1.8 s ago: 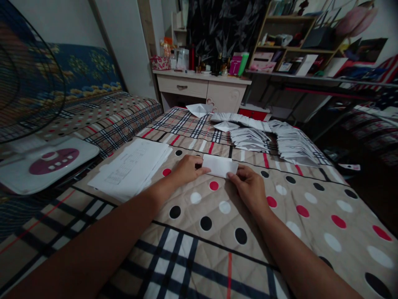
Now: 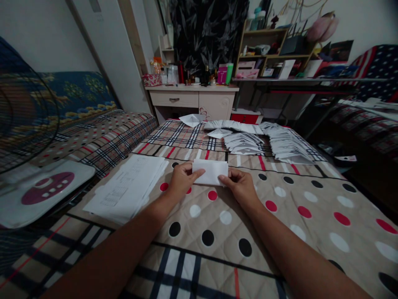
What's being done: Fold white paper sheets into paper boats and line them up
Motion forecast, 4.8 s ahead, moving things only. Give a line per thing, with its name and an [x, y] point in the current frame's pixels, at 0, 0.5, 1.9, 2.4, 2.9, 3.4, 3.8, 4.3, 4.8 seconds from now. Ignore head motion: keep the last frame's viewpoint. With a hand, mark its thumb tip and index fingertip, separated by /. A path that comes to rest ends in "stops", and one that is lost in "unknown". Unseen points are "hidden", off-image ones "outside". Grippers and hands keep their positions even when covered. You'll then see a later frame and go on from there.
folded white paper sheet: [210, 173] [210, 177] [212, 176] [214, 177] [213, 178] [213, 178] [214, 179] [210, 183] [207, 187]
left hand: [206, 171]/[204, 171] [203, 168]/[203, 170] [201, 168]/[197, 169] [203, 169]/[198, 170] [202, 168]/[198, 170] [202, 168]/[197, 170] [204, 169]/[197, 171] [201, 172]/[195, 165] [197, 174]/[200, 174]
right hand: [218, 176]/[227, 183] [220, 174]/[227, 180] [227, 169]/[231, 176] [229, 169]/[233, 175] [229, 168]/[232, 175] [228, 168]/[232, 175] [229, 169]/[234, 175] [224, 175]/[231, 174] [221, 184]/[219, 182]

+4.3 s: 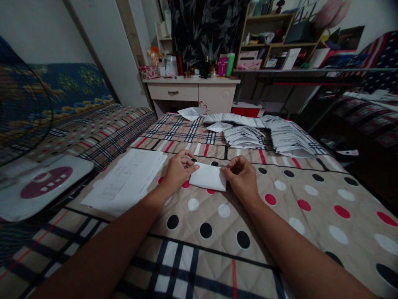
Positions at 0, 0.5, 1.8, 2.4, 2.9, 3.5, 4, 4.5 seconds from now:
folded white paper sheet: [208, 177] [205, 180] [204, 182] [213, 160] [201, 155] [211, 155] [208, 163] [208, 179]
left hand: [200, 166]/[194, 158] [196, 168]/[199, 168] [196, 191]/[202, 171] [204, 161]/[203, 165] [209, 164]/[205, 168] [203, 157]/[196, 171] [202, 158]/[199, 165] [207, 164]/[202, 170]
right hand: [223, 169]/[230, 167] [220, 177]/[218, 176] [217, 177]/[215, 172] [228, 161]/[232, 158] [215, 167]/[217, 165] [218, 166]/[224, 176] [217, 170]/[221, 179] [216, 169]/[221, 177]

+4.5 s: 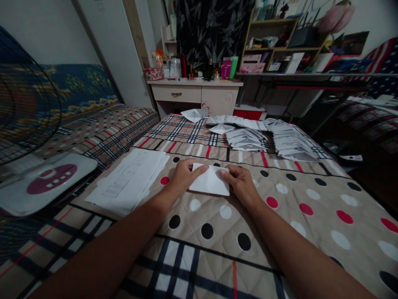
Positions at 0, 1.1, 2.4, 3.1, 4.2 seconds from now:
folded white paper sheet: [210, 180] [209, 171] [215, 161] [213, 167] [215, 165]
left hand: [210, 165]/[204, 171] [204, 165]/[202, 154] [204, 169]/[210, 174] [203, 182]/[215, 186] [209, 184]/[218, 183]
right hand: [218, 171]/[223, 178] [223, 166]/[227, 160] [228, 178]/[223, 176] [228, 171]/[227, 168] [227, 176]/[227, 176]

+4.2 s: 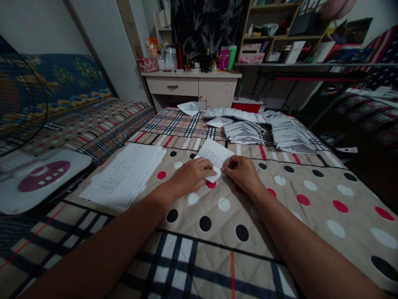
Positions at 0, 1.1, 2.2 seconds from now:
left hand: [207, 178]/[216, 176] [208, 168]/[202, 174] [206, 167]/[198, 172]

